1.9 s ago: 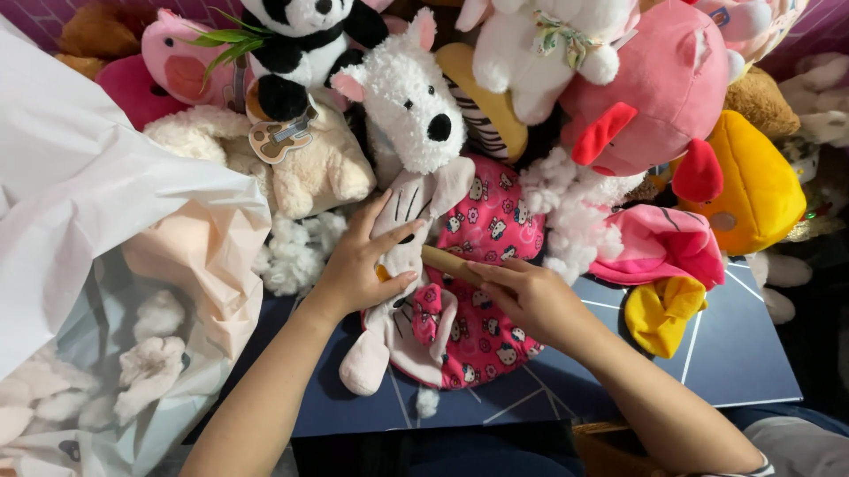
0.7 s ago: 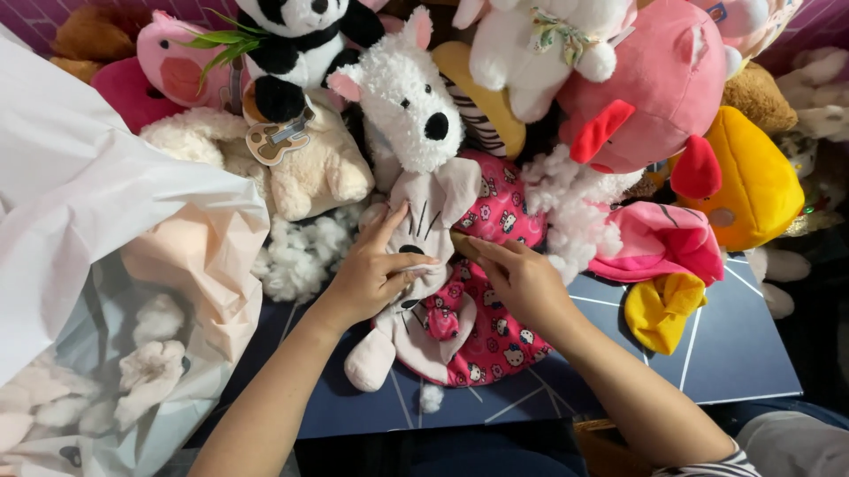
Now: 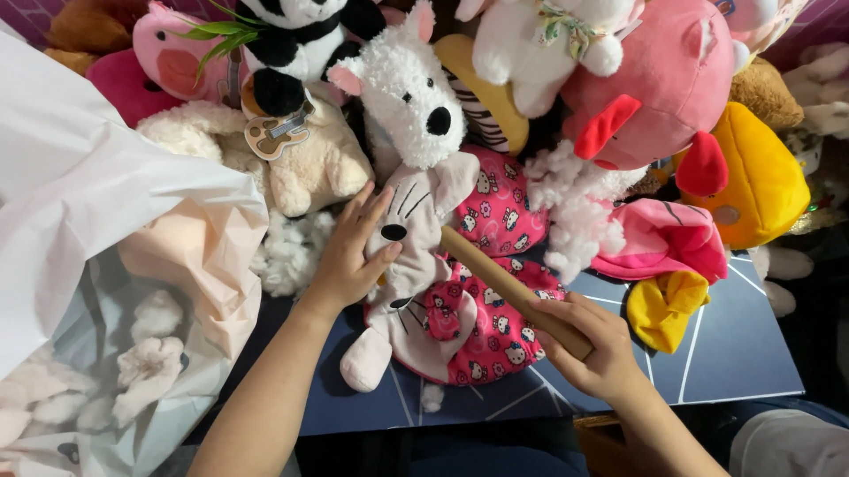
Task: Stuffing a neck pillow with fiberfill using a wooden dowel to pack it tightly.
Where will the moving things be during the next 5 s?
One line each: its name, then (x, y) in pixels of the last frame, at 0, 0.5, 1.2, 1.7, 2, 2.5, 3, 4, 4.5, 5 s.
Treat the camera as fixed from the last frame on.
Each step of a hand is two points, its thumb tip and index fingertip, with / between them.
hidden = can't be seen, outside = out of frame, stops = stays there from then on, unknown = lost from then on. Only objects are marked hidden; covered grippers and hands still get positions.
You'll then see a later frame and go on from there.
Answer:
brown wooden dowel: (515, 293) (484, 252) (542, 283) (553, 291) (553, 291) (553, 291) (553, 293) (553, 295) (536, 273) (530, 268)
large white fiberfill clump: (581, 233) (581, 233) (581, 233) (581, 233) (570, 244) (535, 271) (443, 243) (461, 242) (460, 230) (461, 235)
left hand: (399, 245)/(392, 190) (399, 255)/(416, 229) (411, 267)/(409, 219) (409, 264)/(408, 218) (409, 266)/(408, 220) (407, 266)/(407, 220) (414, 268)/(417, 224) (403, 264)/(397, 209) stops
right hand: (539, 334)/(534, 303) (473, 266)/(462, 242) (575, 308)/(580, 283) (546, 277)/(557, 210) (576, 247)/(569, 234) (551, 280)/(532, 263) (444, 234)/(438, 233) (584, 322)/(585, 289) (557, 295)/(568, 262) (528, 287)/(543, 265)

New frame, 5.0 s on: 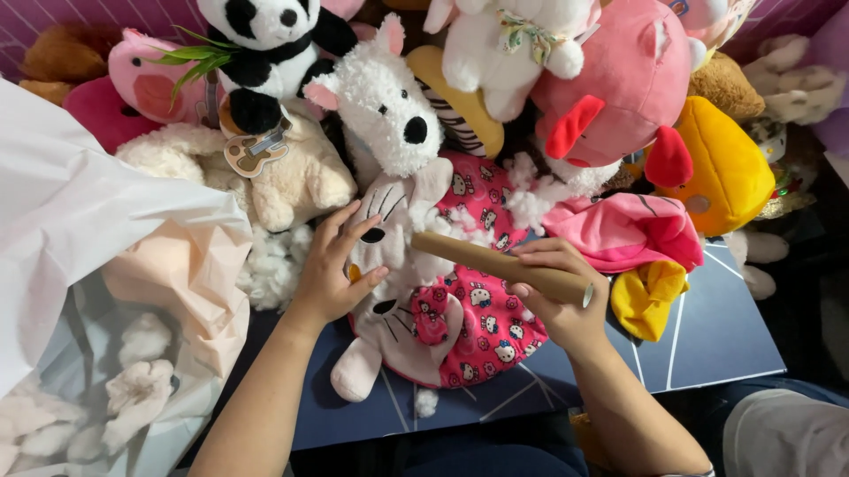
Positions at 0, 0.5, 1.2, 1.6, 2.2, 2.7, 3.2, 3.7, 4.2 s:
brown wooden dowel: (501, 265) (513, 311) (523, 261) (490, 279) (501, 258) (463, 258) (526, 255) (465, 261) (521, 251)
large white fiberfill clump: (440, 238) (442, 245) (438, 235) (437, 220) (439, 225) (444, 244) (444, 241) stops
left hand: (388, 270)/(380, 218) (388, 272)/(378, 218) (390, 270)/(387, 223) (391, 270)/(388, 224) (394, 270)/(392, 227) (399, 273)/(401, 229) stops
right hand: (507, 285)/(520, 262) (530, 323)/(520, 310) (538, 258)/(528, 251) (503, 295)/(500, 280) (514, 262)/(507, 253) (456, 263)/(455, 263) (543, 251)/(530, 245) (453, 264)/(451, 261) (525, 240)/(519, 238)

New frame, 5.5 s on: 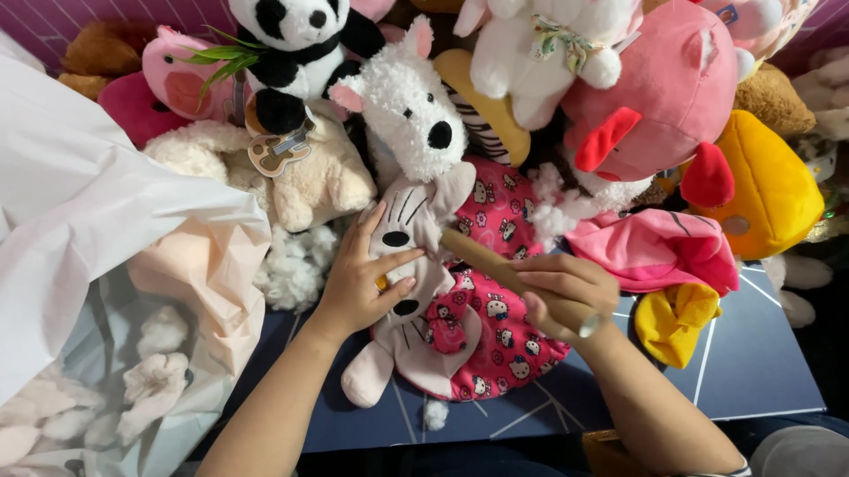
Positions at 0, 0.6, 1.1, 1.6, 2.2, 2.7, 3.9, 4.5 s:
brown wooden dowel: (516, 280) (506, 281) (491, 271) (510, 290) (494, 273) (503, 266) (627, 299) (623, 307)
medium white fiberfill clump: (560, 215) (560, 215) (560, 215) (560, 215) (560, 215) (560, 215) (560, 215) (544, 227)
left hand: (414, 279)/(422, 253) (420, 277)/(426, 259) (423, 279)/(430, 259) (423, 275)/(428, 258) (421, 281)/(430, 265) (429, 284)/(430, 286) (379, 257)/(385, 233) (381, 258)/(387, 234)
right hand: (526, 291)/(517, 279) (507, 287)/(499, 279) (482, 275)/(476, 266) (508, 306)/(497, 296) (498, 276)/(488, 270) (501, 261)/(493, 255) (596, 245)/(618, 222) (540, 247)/(542, 212)

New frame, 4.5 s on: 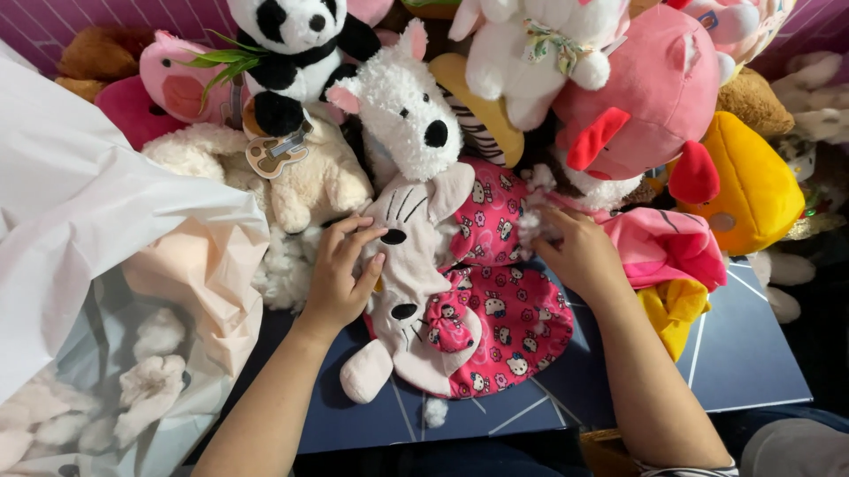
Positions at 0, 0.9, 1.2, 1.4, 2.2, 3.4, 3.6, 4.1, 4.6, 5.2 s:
brown wooden dowel: (617, 299) (611, 310) (611, 310) (611, 310) (611, 310) (611, 310) (602, 294) (648, 283) (614, 282) (505, 273)
medium white fiberfill clump: (539, 223) (581, 242) (560, 262) (510, 284) (484, 279) (454, 242) (452, 243) stops
left hand: (380, 255)/(386, 231) (380, 255)/(385, 232) (381, 254)/(385, 231) (381, 254)/(385, 231) (378, 255)/(383, 231) (379, 254)/(384, 229) (378, 255)/(384, 232) (378, 256)/(381, 233) (376, 255)/(382, 232) (403, 271)/(398, 221)
right hand: (535, 244)/(537, 209) (591, 213)/(587, 220) (555, 249)/(567, 234) (510, 283)/(504, 243) (503, 294)/(487, 276) (470, 274)/(477, 266) (580, 281)/(596, 257) (612, 294)/(624, 271) (578, 278)/(581, 254) (465, 268)/(470, 245)

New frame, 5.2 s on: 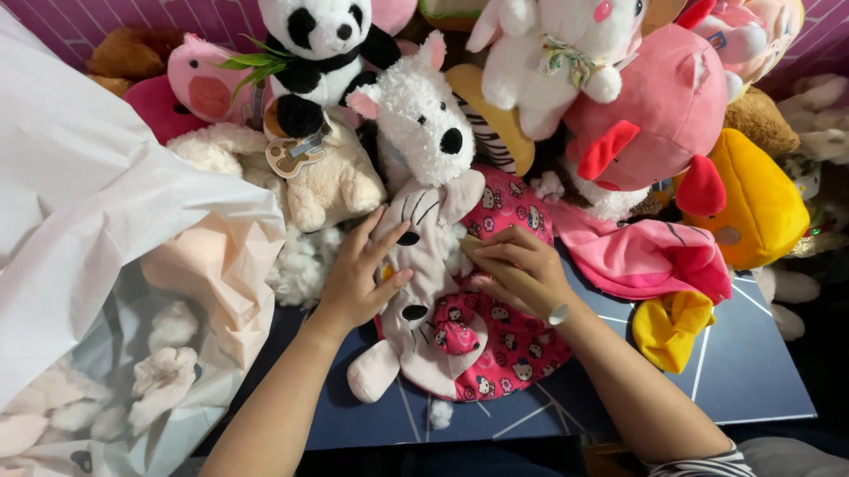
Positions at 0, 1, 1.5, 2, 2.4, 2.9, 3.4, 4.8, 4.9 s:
brown wooden dowel: (513, 278) (514, 258) (521, 245) (565, 228) (524, 240) (557, 247) (528, 265) (604, 254) (608, 255)
left hand: (411, 273)/(408, 224) (429, 287)/(436, 253) (434, 283)/(429, 263) (425, 279)/(426, 264) (433, 281)/(434, 264) (441, 293)/(441, 236) (435, 301)/(449, 245) (368, 254)/(363, 247) (369, 256)/(366, 250)
right hand: (473, 272)/(479, 250) (475, 288)/(471, 283) (481, 281)/(478, 275) (594, 250)/(580, 251) (503, 262)/(495, 261) (563, 246)/(551, 248) (480, 276)/(474, 271) (592, 263)/(590, 255) (581, 247)/(582, 241)

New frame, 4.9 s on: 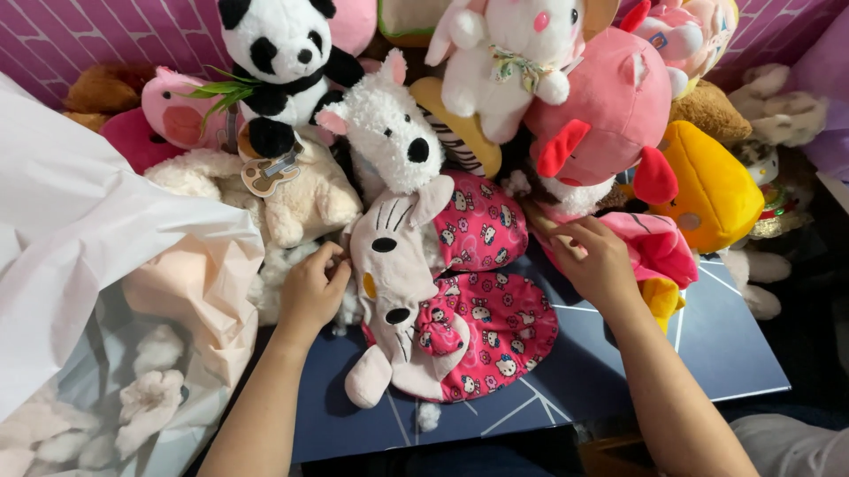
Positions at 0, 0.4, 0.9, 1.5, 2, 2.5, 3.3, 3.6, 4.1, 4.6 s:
small white fiberfill tuft: (515, 183) (500, 200) (481, 221) hidden hidden hidden hidden hidden hidden hidden
fluffy white fiberfill handful: (292, 258) (292, 258) (292, 258) (292, 258) (305, 256) (313, 245) (402, 268) (402, 269) (331, 259) (333, 262)
left hand: (348, 263)/(346, 258) (347, 263)/(347, 258) (348, 263)/(346, 255) (335, 256)/(341, 248) (344, 312)/(337, 266) (318, 261)/(305, 241) (401, 301)/(412, 297) (379, 296)/(391, 291) (333, 269)/(332, 243) (345, 266)/(338, 248)
right hand: (552, 240)/(551, 233) (509, 197)/(506, 174) (486, 235)/(488, 217) (431, 252)/(423, 245) (520, 245)/(503, 248) (514, 244)/(502, 250) (418, 291)/(403, 262) (443, 262)/(438, 260) (438, 243)/(439, 239) (429, 268)/(431, 266)

